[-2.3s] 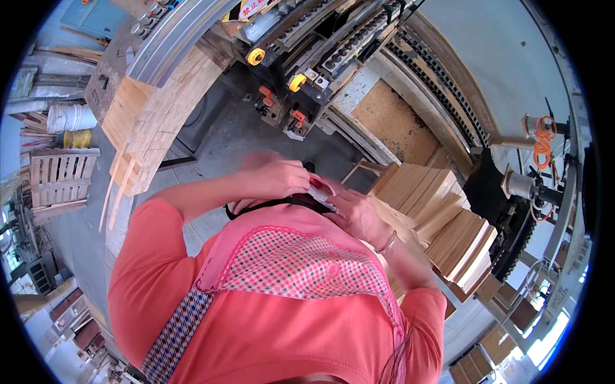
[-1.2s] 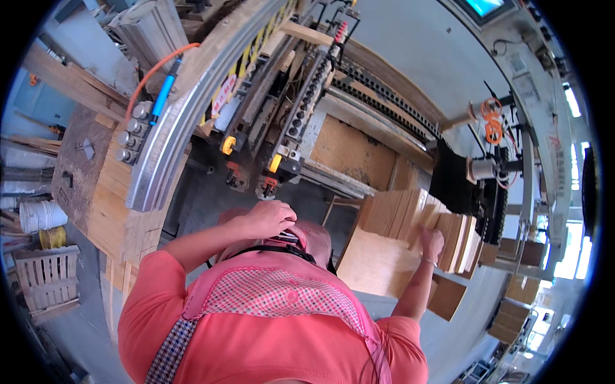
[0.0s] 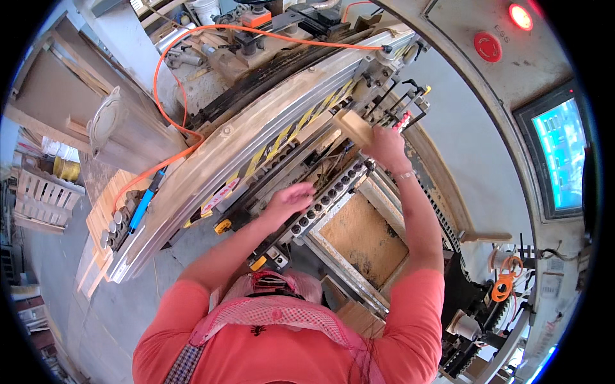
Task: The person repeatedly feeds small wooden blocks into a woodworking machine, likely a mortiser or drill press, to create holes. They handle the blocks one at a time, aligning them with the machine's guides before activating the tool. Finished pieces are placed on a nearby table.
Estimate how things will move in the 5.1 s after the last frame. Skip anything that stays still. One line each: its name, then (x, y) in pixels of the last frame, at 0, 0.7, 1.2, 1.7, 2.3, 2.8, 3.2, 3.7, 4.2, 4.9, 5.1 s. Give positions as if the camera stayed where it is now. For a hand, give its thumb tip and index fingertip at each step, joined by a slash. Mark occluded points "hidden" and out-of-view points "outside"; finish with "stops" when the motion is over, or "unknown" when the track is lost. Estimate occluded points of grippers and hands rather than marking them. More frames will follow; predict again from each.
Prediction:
small wooden block: (359, 121) (262, 234) (258, 243) (265, 249) (273, 249) (273, 250) (273, 249) (271, 251) (274, 251) (289, 246) (287, 246)
small wooden block: (354, 131) (355, 117) (349, 122) (347, 119) stops
left hand: (309, 200)/(312, 185) (263, 234)/(272, 226) (262, 244)/(270, 237) (270, 253)/(274, 243) (277, 255)/(276, 243) (277, 256)/(276, 237) (277, 255)/(277, 241) (276, 256)/(274, 242) (278, 259)/(281, 242) (287, 259)/(287, 246) (286, 259)/(286, 243)
right hand: (365, 152)/(373, 141) (362, 137)/(373, 129) (355, 140)/(368, 133) (352, 132)/(362, 131) (352, 131)/(363, 130) (350, 131)/(362, 128) (349, 130)/(361, 128) (346, 130)/(359, 128) (346, 130)/(359, 126) (352, 132)/(357, 131) (349, 132)/(355, 129)

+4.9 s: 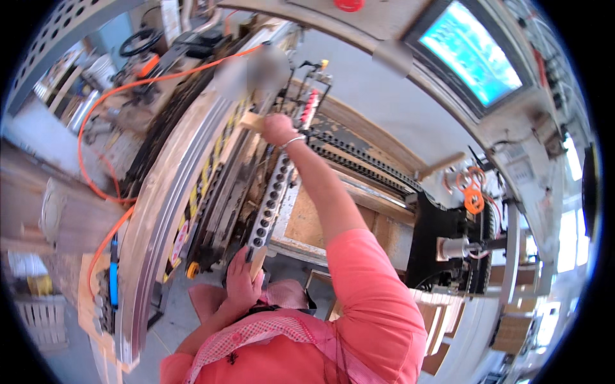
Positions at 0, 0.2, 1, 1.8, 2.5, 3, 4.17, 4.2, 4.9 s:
small wooden block: (258, 261) (256, 262) (249, 264) (256, 263) (255, 265) (255, 265) (249, 262) (248, 264) (136, 366)
left hand: (261, 273)/(256, 262) (261, 273)/(253, 259) (257, 273)/(250, 255) (260, 272)/(253, 263) (260, 273)/(252, 264) (259, 274)/(251, 264) (256, 268)/(248, 254) (256, 268)/(248, 255) (133, 368)/(135, 364)
right hand: (266, 133)/(270, 130) (264, 135)/(268, 129) (257, 135)/(260, 129) (264, 135)/(270, 125) (271, 128)/(274, 123) (269, 127)/(271, 123) (265, 127)/(274, 121) (265, 127)/(273, 120) (269, 123)/(276, 108)

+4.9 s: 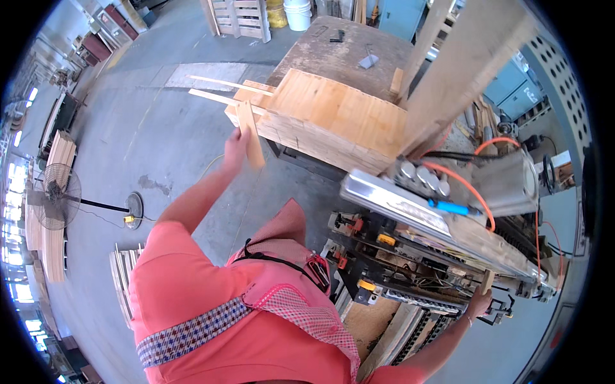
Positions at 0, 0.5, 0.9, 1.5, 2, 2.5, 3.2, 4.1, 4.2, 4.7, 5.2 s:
small wooden block: (250, 133) (278, 104) hidden hidden hidden hidden hidden hidden hidden hidden hidden
small wooden block: hidden hidden hidden hidden outside (386, 322) (359, 322) (363, 321) (367, 326) (472, 302) (483, 280)
left hand: (249, 129)/(252, 132) (275, 99)/(278, 102) (275, 105)/(278, 103) (289, 58)/(295, 51) (315, 189)/(325, 187) (372, 307)/(373, 308) (371, 322)/(366, 325) (370, 323)/(368, 324) (372, 326)/(369, 328) (414, 306)/(423, 296) (416, 290)/(421, 284)
right hand: (478, 287)/(487, 290) (434, 317)/(441, 317) (392, 345)/(393, 350) outside outside (364, 332)/(375, 339) outside (294, 369)/(296, 365) (328, 349)/(336, 357) (458, 313)/(464, 317) (477, 294)/(481, 294)

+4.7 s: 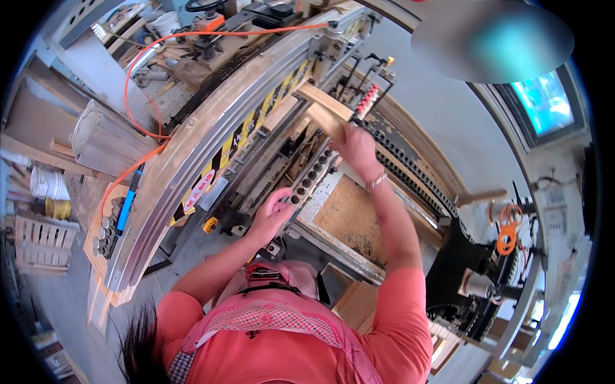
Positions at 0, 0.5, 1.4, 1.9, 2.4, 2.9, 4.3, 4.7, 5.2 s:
small wooden block: (325, 100) (325, 100) (255, 230) (258, 231) (257, 231) (261, 229) (269, 227) (276, 224) (269, 223)
small wooden block: (328, 123) (317, 98) stops
left hand: (292, 209)/(290, 191) (277, 201)/(278, 189) (259, 230)/(264, 222) (262, 233)/(267, 225) (260, 233)/(266, 226) (266, 231)/(271, 222) (275, 231)/(273, 227) (281, 228)/(280, 226) (274, 224)/(276, 227)
right hand: (335, 144)/(344, 135) (330, 109)/(335, 102) (327, 113)/(334, 106) (324, 112)/(337, 107) (322, 110)/(332, 106) (318, 109)/(330, 104) stops

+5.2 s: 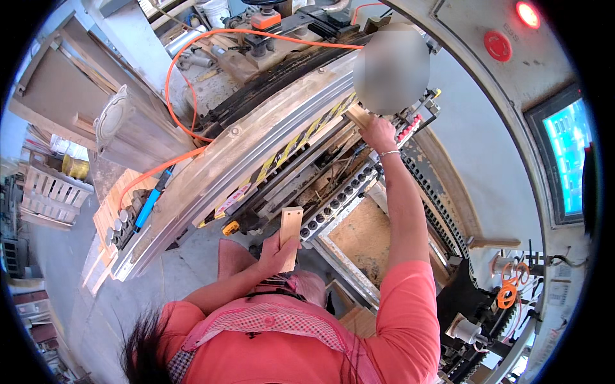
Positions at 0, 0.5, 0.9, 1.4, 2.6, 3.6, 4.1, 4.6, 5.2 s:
small wooden block: (289, 237) (290, 238) (289, 237) (289, 237) (289, 239) (242, 254) (119, 267) (128, 227) hidden
small wooden block: (360, 118) (360, 118) (360, 118) (354, 120) (353, 119) (364, 119) (364, 135) stops
left hand: (294, 240)/(296, 243) (293, 241)/(296, 240) (293, 240)/(295, 240) (292, 241)/(294, 241) (293, 242)/(296, 242) (248, 263)/(249, 252) (114, 268)/(120, 267) (125, 228)/(128, 227) (96, 223)/(97, 216)
right hand: (361, 130)/(373, 124) (362, 130)/(372, 125) (362, 131)/(374, 125) (358, 135)/(369, 128) (364, 133)/(366, 130) (362, 131)/(375, 125) (357, 163)/(368, 153) (363, 251)/(368, 245) (349, 308)/(355, 303)

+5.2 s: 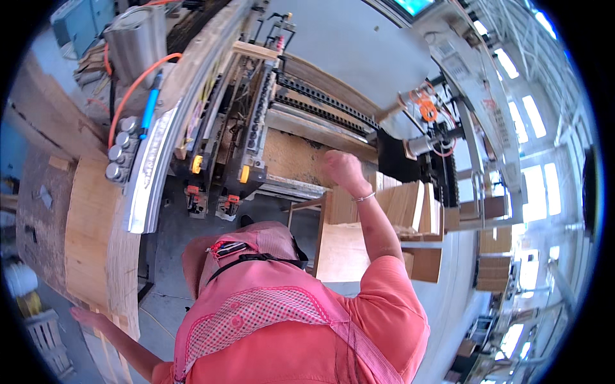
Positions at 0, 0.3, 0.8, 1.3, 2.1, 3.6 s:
small wooden block: (256, 51) (256, 51) (256, 51) (256, 51) (256, 51) (245, 140)
small wooden block: hidden hidden (426, 205) (322, 105) (247, 50) (243, 55)
left hand: (74, 300)/(70, 295) (104, 275)/(100, 267) (171, 239)/(166, 229) (212, 205)/(213, 197) (253, 138)/(250, 132) (242, 142)/(243, 138)
right hand: (327, 165)/(328, 159) (408, 183)/(416, 185) (413, 204)/(424, 209) (329, 121)/(338, 115) (262, 57)/(266, 52) (253, 64)/(260, 58)

